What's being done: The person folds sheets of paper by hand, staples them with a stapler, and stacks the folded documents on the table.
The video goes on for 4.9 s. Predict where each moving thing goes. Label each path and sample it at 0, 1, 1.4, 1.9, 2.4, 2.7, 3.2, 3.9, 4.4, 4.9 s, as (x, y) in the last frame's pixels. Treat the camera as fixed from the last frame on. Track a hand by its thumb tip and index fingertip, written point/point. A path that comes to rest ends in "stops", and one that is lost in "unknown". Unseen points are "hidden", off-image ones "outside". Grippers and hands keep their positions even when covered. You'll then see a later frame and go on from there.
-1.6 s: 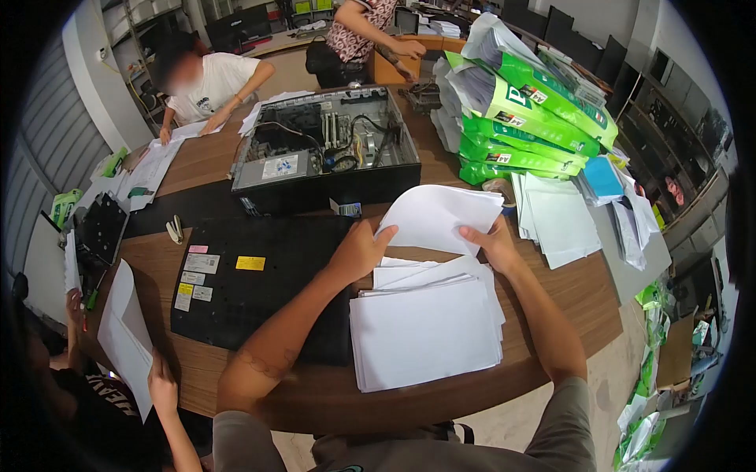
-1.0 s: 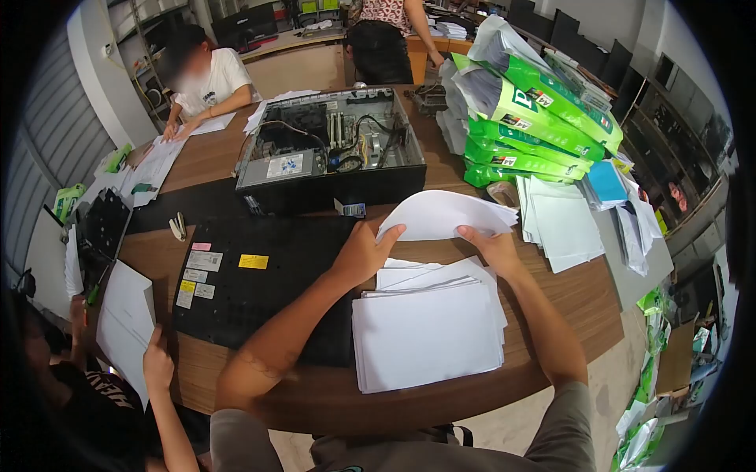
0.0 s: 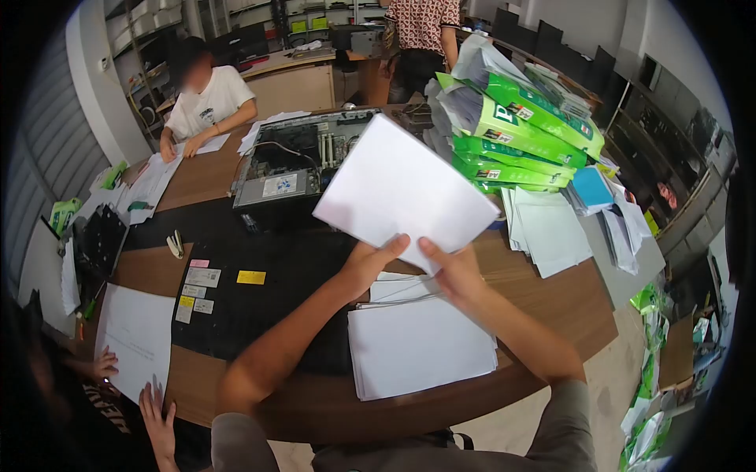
green stapler: hidden hidden hidden hidden hidden hidden (437, 226) (398, 250) (403, 247) (405, 248)
set of white paper sheets: (404, 192) (417, 211) (416, 213) (418, 211) (410, 201) (403, 203) (354, 181) (338, 174) stops
left hand: (412, 244)/(408, 224) (394, 221)/(399, 220) (394, 229)/(396, 227) (391, 243)/(387, 237) (399, 247)/(396, 251) (404, 247)/(400, 249) (370, 209)/(370, 222) (365, 210)/(363, 199) (368, 212)/(372, 203) (372, 216)/(378, 210)
right hand: (424, 238)/(432, 216) (422, 225)/(423, 216) (419, 236)/(421, 226) (419, 243)/(421, 226) (429, 241)/(430, 216) (434, 238)/(433, 220) (433, 235)/(442, 207) (396, 265)/(403, 224) (401, 259)/(407, 228) (403, 261)/(407, 230)

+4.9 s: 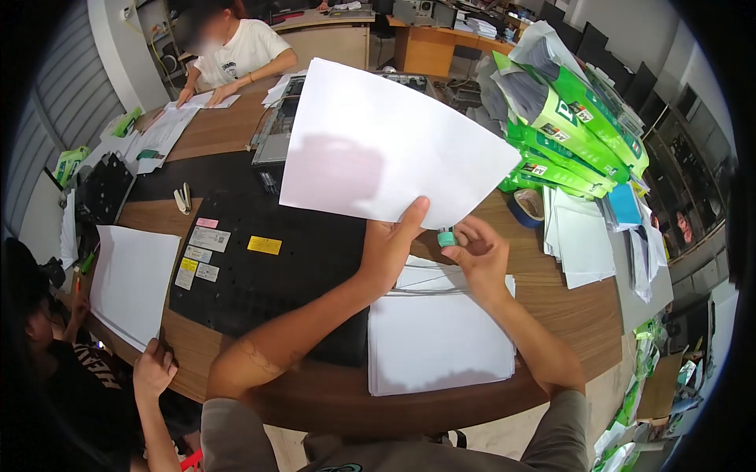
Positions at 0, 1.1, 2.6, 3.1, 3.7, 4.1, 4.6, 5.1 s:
green stapler: (446, 237) (457, 240) (469, 245) stops
set of white paper sheets: (390, 145) (399, 161) (584, 241) stops
left hand: (421, 198)/(426, 191) (401, 184)/(398, 175) (439, 309)/(449, 313) (461, 332)/(484, 303) (456, 329)/(473, 306) (451, 324)/(457, 317) (451, 322)/(488, 295) (460, 322)/(478, 289)
right hand: (442, 252)/(451, 217) (451, 252)/(457, 205) (519, 338)/(534, 305) (510, 333)/(526, 303) (496, 335)/(509, 304) (494, 337)/(498, 313) (496, 336)/(501, 308) (496, 345)/(504, 297)

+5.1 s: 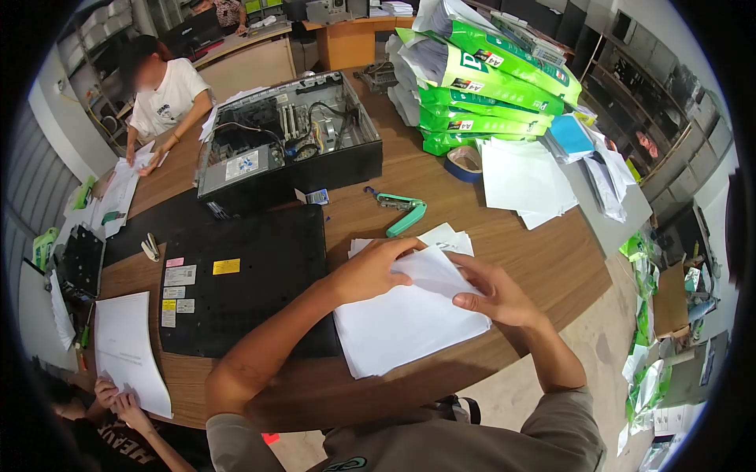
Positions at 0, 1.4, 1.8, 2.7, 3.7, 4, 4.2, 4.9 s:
green stapler: (404, 214) (404, 214) (404, 214) (404, 214) (404, 214) (404, 214) (414, 180) (369, 214)
set of white paper sheets: (413, 307) (394, 192) (393, 193) (378, 155) (383, 157) (351, 146) (318, 136) (304, 136)
left hand: (414, 287)/(424, 251) (366, 201)/(359, 190) (362, 201)/(356, 191) (362, 172)/(357, 168) (373, 188)/(369, 191) (363, 180)/(354, 187) (338, 161)/(337, 169) (332, 164)/(334, 156)
right hand: (453, 299)/(450, 252) (421, 198)/(421, 183) (421, 199)/(423, 184) (412, 177)/(406, 146) (399, 192)/(398, 179) (430, 143)/(414, 143) (410, 194)/(420, 153) (373, 228)/(371, 190)

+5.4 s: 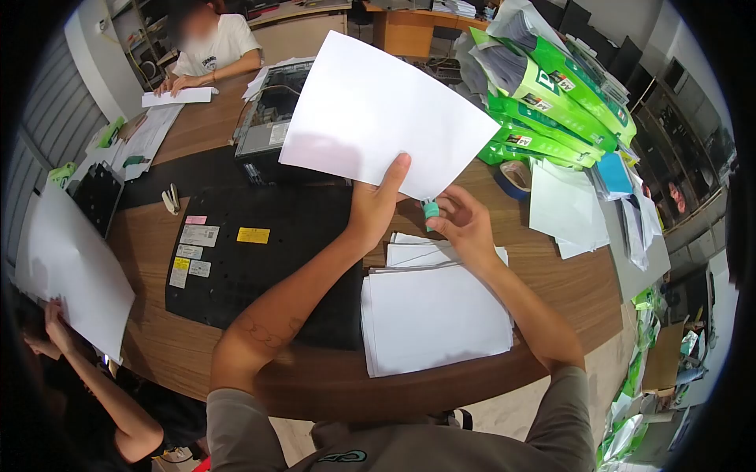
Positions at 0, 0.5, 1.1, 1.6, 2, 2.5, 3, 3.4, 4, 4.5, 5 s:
green stapler: (431, 211) (436, 210) (445, 207) (457, 201) stops
set of white paper sheets: (382, 116) (386, 116) (386, 120) (536, 162) (576, 214) stops
set of white paper sheets: hidden hidden hidden hidden hidden (446, 331) (449, 326) (455, 325) stops
left hand: (406, 156)/(406, 145) (412, 162)/(408, 145) (402, 154)/(400, 147) (457, 239)/(465, 215) (460, 252)/(463, 244) (459, 310)/(468, 268) (456, 312)/(455, 289) (459, 310)/(460, 284) (457, 313)/(458, 290) (459, 313)/(457, 291) (461, 309)/(464, 285)
right hand: (428, 222)/(431, 189) (432, 219)/(434, 188) (435, 220)/(441, 181) (571, 198)/(567, 193) (560, 255)/(571, 229) (477, 319)/(487, 288) (489, 305)/(496, 272) (514, 291)/(518, 266) (499, 296)/(506, 277) (495, 299)/(505, 288) (501, 311)/(507, 284)

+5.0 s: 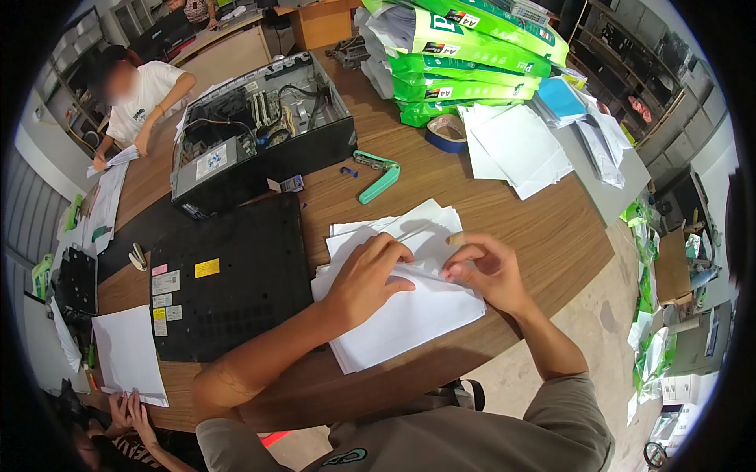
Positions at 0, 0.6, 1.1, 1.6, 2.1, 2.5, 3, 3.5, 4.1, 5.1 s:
green stapler: (379, 177) (379, 177) (379, 177) (379, 177) (379, 177) (406, 157) hidden hidden hidden hidden
set of white paper sheets: (416, 304) (417, 300) (414, 303) (413, 304) (407, 290) (434, 238) (364, 162) (368, 164) (375, 157) (356, 125)
left hand: (412, 284)/(406, 259) (410, 291)/(404, 273) (409, 288)/(405, 269) (412, 283)/(408, 261) (420, 258)/(424, 216) (402, 166)/(403, 145) (333, 180)/(330, 163) (331, 178)/(332, 159) (334, 180)/(331, 168) (316, 125)/(317, 93)
right hand: (454, 276)/(452, 245) (456, 261)/(452, 228) (451, 268)/(450, 231) (450, 269)/(441, 237) (446, 258)/(439, 247) (497, 219)/(486, 195) (431, 160)/(427, 135) (404, 167)/(407, 148) (403, 174)/(407, 141) (401, 145)/(393, 129)

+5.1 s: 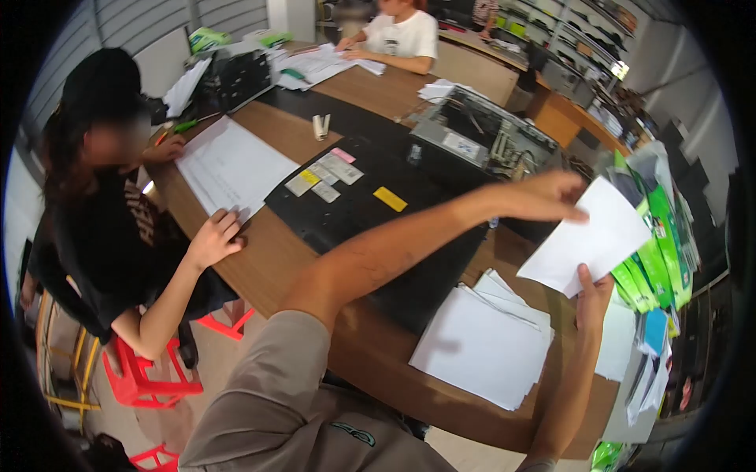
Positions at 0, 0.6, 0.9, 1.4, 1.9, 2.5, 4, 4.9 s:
green stapler: hidden hidden hidden hidden (576, 279) hidden (534, 264) (558, 279)
set of white paper sheets: (587, 240) (568, 253) (578, 250) (566, 247) (560, 242) (564, 230) (544, 181) (548, 213)
left hand: (586, 224)/(589, 204) (546, 250)/(547, 244) (545, 253)/(546, 248) (533, 259)/(526, 257) (530, 255)/(529, 250) (539, 262)/(533, 262) (545, 223)/(545, 221) (545, 244)/(541, 254)
right hand: (577, 269)/(580, 256) (551, 264)/(556, 254) (556, 264)/(567, 251) (545, 271)/(558, 261) (537, 273)/(546, 263) (562, 277)/(567, 261) (530, 271)/(552, 246) (555, 266)/(562, 245)

